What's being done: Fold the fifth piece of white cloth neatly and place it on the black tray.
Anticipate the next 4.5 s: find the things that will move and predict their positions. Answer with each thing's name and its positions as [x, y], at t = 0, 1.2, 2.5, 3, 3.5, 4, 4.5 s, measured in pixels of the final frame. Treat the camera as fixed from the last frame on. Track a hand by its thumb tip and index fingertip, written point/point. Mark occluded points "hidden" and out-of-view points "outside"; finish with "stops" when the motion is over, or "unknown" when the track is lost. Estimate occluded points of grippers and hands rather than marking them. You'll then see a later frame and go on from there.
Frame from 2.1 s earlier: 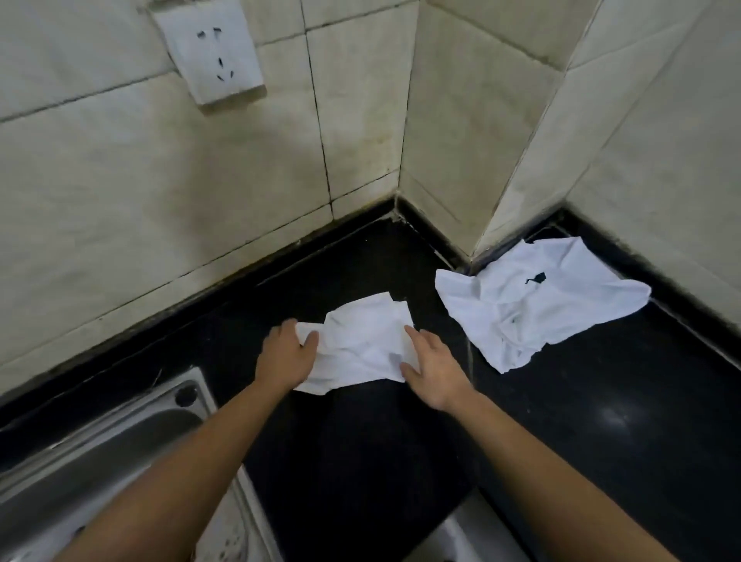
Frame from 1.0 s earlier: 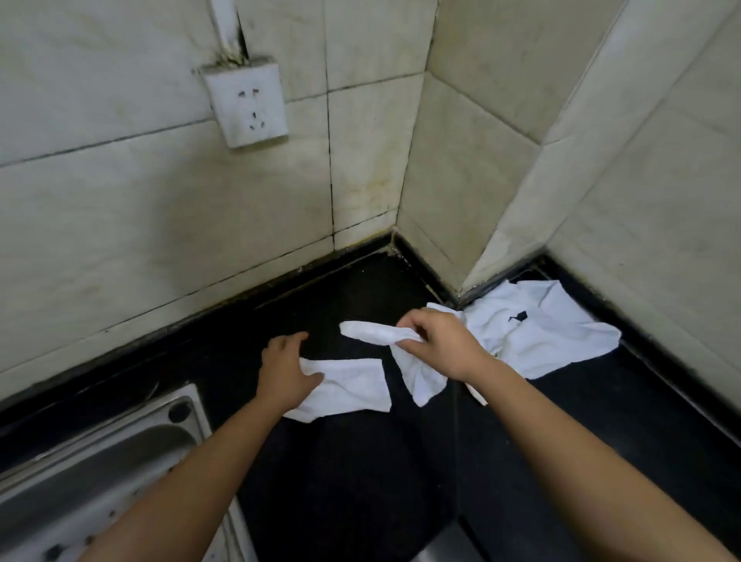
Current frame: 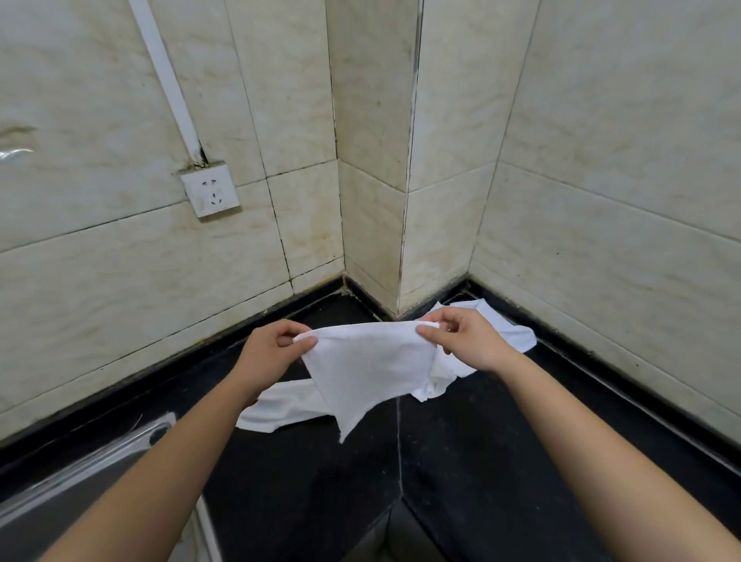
small white square cloth: [366, 365] [348, 482] [336, 459] [347, 454] [351, 450] [341, 451] [310, 459]
left hand: [314, 338]/[313, 338] outside/[304, 561] [310, 483]/[306, 453] [318, 480]/[309, 447] [350, 469]/[338, 432] [320, 448]/[301, 429] [275, 483]/[282, 474]
right hand: [420, 328]/[420, 327] [414, 517]/[408, 514] [351, 455]/[359, 424] [378, 434]/[400, 416] [388, 447]/[390, 452] [374, 431]/[373, 434] [294, 464]/[297, 459]

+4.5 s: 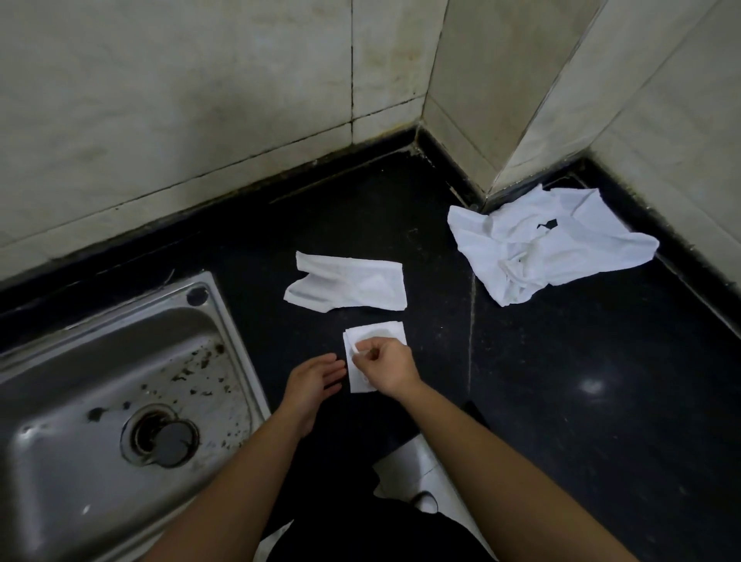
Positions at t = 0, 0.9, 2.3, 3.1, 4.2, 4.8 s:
small white square cloth: [373, 351] [379, 357] outside hidden hidden hidden
left hand: [333, 369]/[339, 360] [360, 390]/[356, 335] [710, 523]/[691, 526] unknown
right hand: [355, 354]/[357, 348] [398, 377]/[398, 323] outside unknown

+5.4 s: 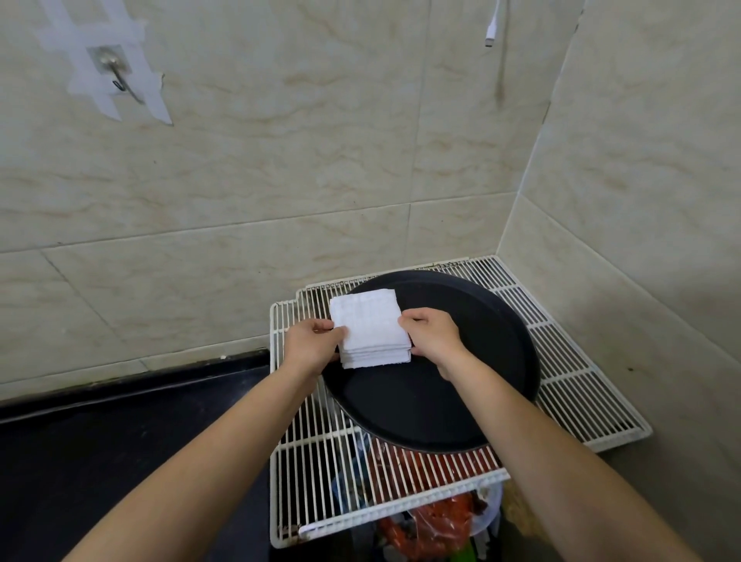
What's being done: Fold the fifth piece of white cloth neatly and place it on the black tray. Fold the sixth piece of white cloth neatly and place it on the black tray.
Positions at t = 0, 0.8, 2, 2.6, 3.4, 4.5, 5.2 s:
left hand: [343, 330]/[335, 330] [294, 309]/[282, 305] unknown
right hand: [403, 316]/[400, 312] [400, 296]/[405, 282] unknown

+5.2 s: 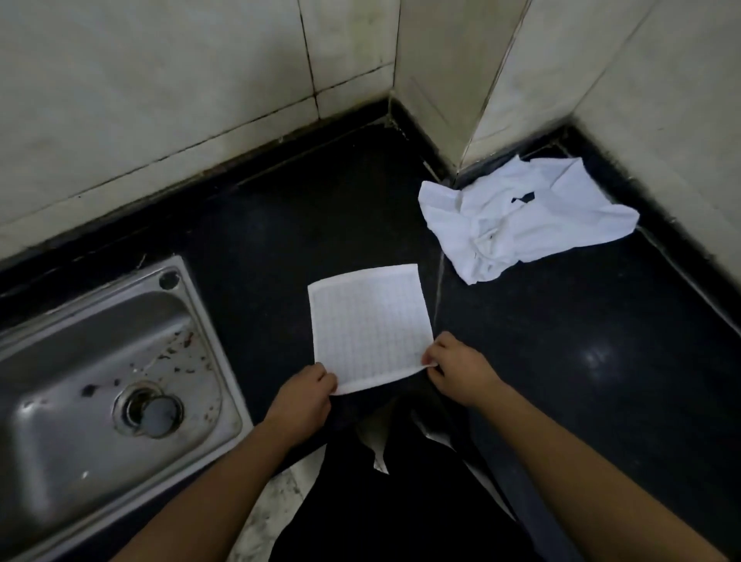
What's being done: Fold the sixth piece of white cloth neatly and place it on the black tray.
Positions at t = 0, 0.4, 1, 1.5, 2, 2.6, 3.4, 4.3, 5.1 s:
small white square cloth: [369, 328] [369, 310] [365, 297] [356, 300] [362, 299] [371, 297] [361, 298] [331, 306] [341, 307]
left hand: [317, 409]/[323, 400] [315, 322]/[314, 311] [310, 284]/[305, 278] [309, 293]/[303, 278] [308, 290]/[300, 276] [358, 302]/[349, 274] [325, 288]/[314, 262] [316, 323]/[312, 284] [316, 325]/[313, 288]
right hand: [429, 367]/[425, 361] [427, 307]/[427, 299] [415, 265]/[415, 257] [367, 251]/[365, 240] [414, 257]/[410, 246] [410, 258]/[409, 248] [392, 268]/[393, 266] [347, 297]/[350, 271] [351, 292]/[355, 295]

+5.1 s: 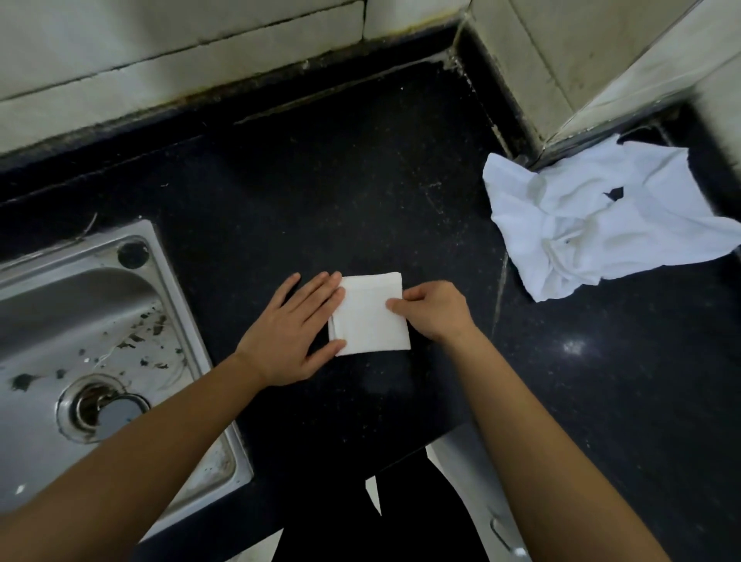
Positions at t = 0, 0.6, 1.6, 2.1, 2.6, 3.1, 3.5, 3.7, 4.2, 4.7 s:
small white square cloth: [369, 313] [450, 342] outside outside hidden hidden hidden hidden hidden outside
left hand: [340, 338]/[337, 286] [374, 312]/[364, 287] outside outside unknown
right hand: [390, 298]/[395, 303] [473, 341]/[473, 327] outside unknown

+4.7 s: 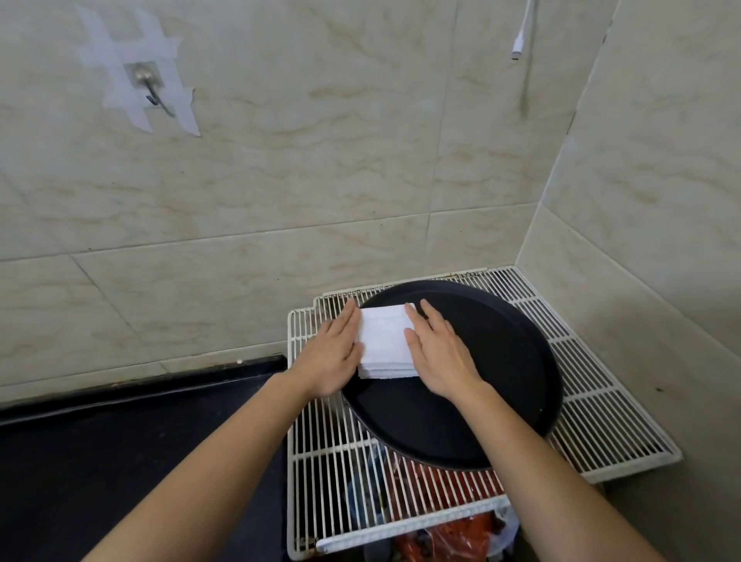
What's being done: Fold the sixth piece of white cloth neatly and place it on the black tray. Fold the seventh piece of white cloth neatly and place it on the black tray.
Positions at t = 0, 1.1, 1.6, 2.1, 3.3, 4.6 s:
right hand: [410, 329]/[412, 302] outside outside outside outside outside

